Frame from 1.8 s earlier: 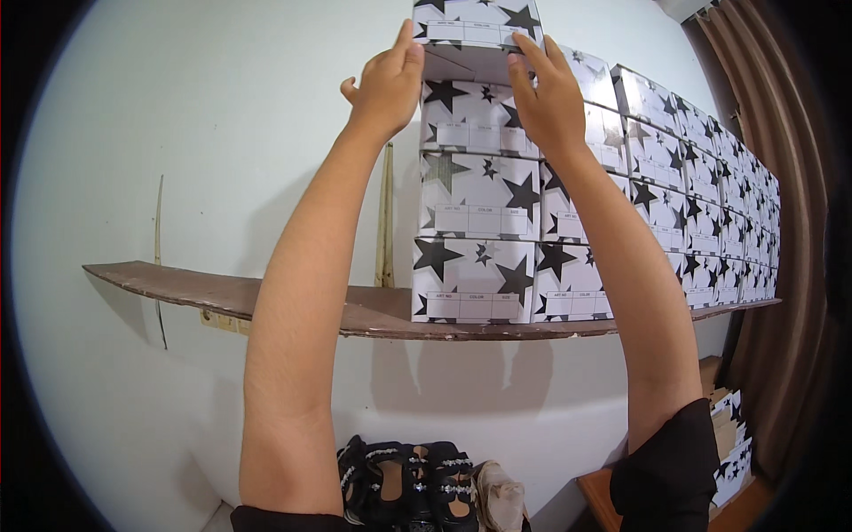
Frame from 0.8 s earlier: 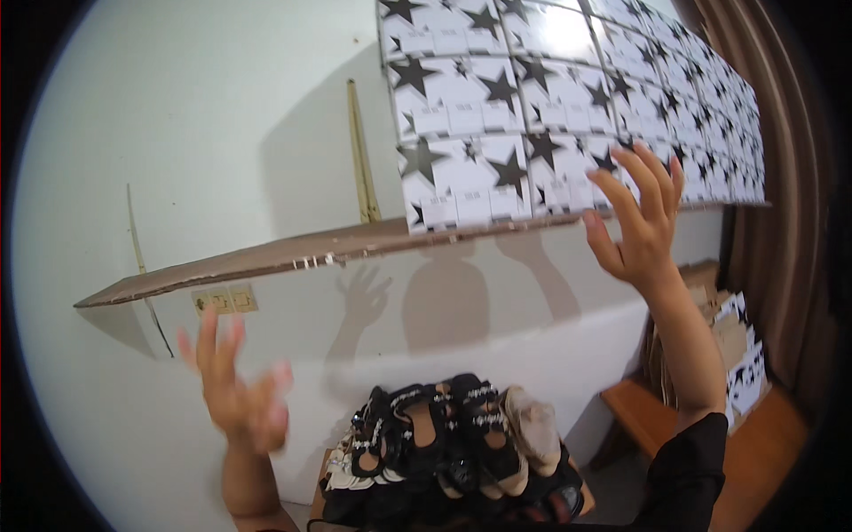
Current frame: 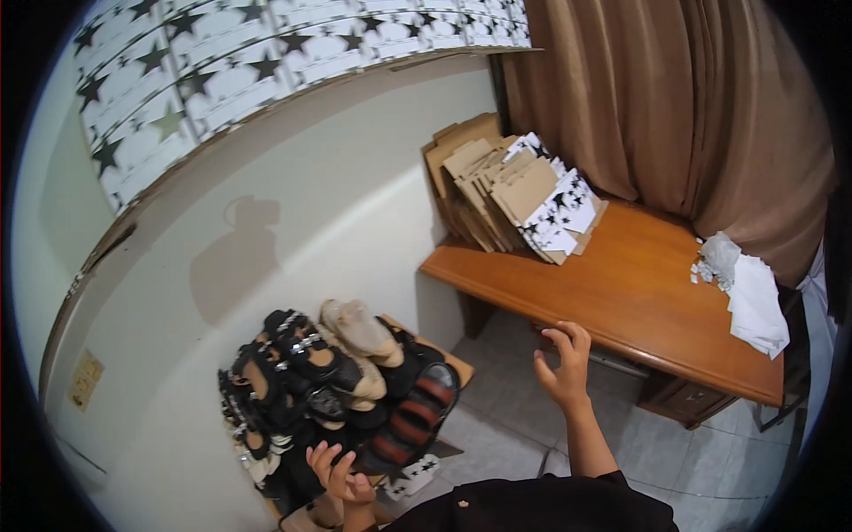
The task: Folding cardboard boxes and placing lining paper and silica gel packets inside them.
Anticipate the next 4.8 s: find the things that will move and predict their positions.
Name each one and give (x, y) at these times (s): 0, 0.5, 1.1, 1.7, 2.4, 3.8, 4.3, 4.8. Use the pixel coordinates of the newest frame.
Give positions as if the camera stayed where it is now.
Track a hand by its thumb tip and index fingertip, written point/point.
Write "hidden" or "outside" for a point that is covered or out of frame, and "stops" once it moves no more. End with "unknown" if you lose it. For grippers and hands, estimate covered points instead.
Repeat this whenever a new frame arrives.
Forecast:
foldable star-patterned cardboard box blank: (546, 205) (546, 205) (546, 205) (554, 190) (651, 211) (643, 300) (642, 302) (650, 296)
left hand: (359, 475)/(349, 454) (551, 345)/(546, 329) (534, 268)/(539, 249) (551, 236)/(556, 230) (576, 210)/(576, 224) (596, 280)/(605, 290) (598, 278)/(608, 289) (596, 245)/(598, 253)
right hand: (539, 356)/(545, 337) (591, 317)/(592, 295) (563, 293)/(563, 279) (584, 263)/(587, 253) (721, 275)/(714, 279) (688, 315)/(680, 317) (685, 316)/(673, 319) (702, 308)/(696, 309)

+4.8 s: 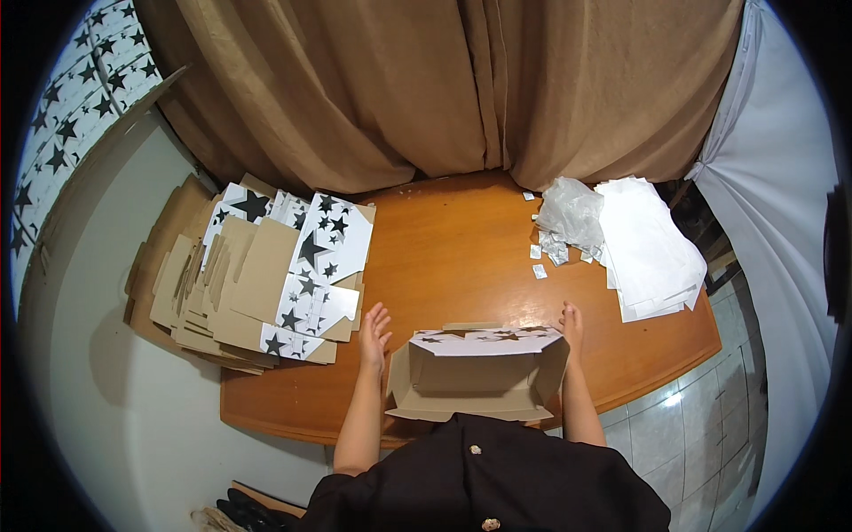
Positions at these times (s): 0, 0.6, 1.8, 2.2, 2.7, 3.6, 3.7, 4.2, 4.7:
foldable star-patterned cardboard box blank: (477, 371) (467, 346) (468, 345) (469, 345) (470, 342) (468, 347) (469, 340) (469, 346) (467, 348)
left hand: (368, 314)/(381, 308) (390, 308)/(415, 309) (395, 379)/(381, 334) (414, 363)/(383, 327) (412, 354)/(404, 331) (432, 353)/(425, 324) (435, 336)/(427, 306) (416, 330)/(404, 305) (413, 323)/(389, 310)
right hand: (569, 308)/(560, 303) (539, 295)/(533, 297) (549, 322)/(556, 283) (565, 316)/(563, 284) (517, 318)/(532, 293) (518, 331)/(524, 303) (517, 332)/(525, 302) (515, 337)/(523, 311) (532, 315)/(550, 305)

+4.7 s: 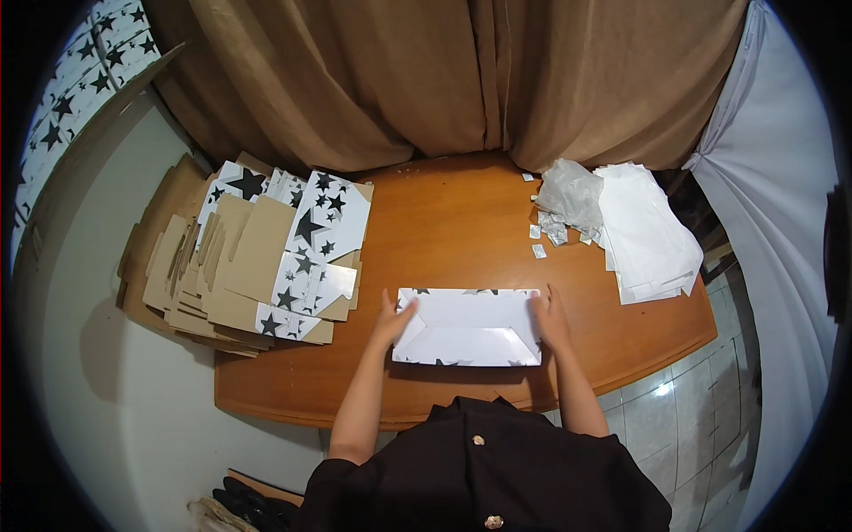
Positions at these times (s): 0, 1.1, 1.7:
foldable star-patterned cardboard box blank: (467, 327) (476, 320) (459, 285)
left hand: (414, 302)/(388, 288) (414, 364)/(414, 340) (434, 335)/(431, 315)
right hand: (533, 295)/(550, 287) (542, 356)/(542, 338) (531, 327)/(527, 305)

